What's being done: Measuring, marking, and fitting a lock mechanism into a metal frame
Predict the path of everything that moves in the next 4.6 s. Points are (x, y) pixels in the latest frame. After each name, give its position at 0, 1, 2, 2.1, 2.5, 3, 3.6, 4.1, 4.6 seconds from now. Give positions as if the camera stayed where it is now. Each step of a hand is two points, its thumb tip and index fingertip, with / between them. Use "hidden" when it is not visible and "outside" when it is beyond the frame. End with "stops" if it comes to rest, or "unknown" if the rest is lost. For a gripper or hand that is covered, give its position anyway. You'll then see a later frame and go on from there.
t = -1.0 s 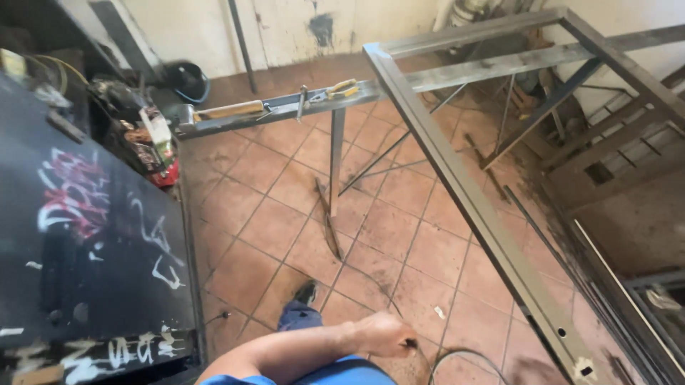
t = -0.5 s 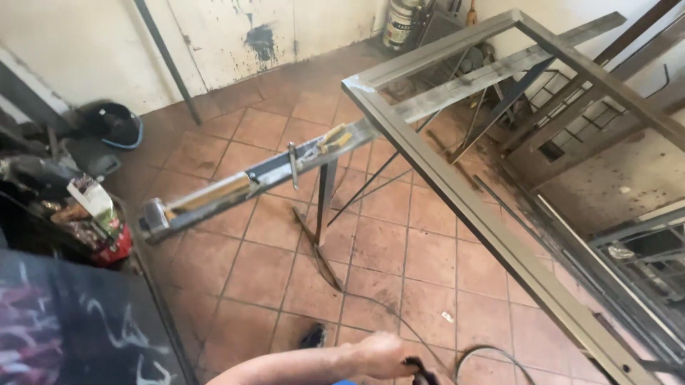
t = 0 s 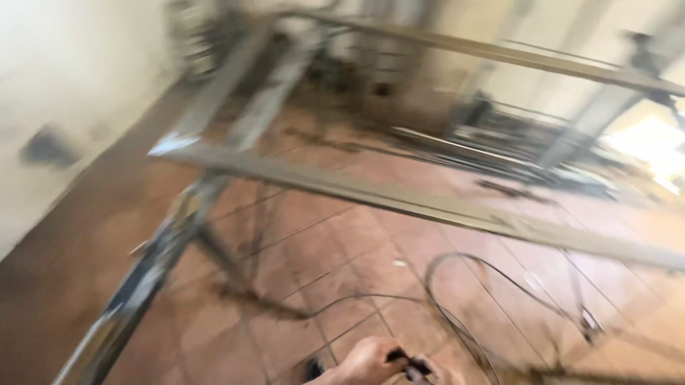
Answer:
left hand: (407, 361)/(403, 360) outside unknown
right hand: (412, 363)/(421, 359) outside outside outside unknown

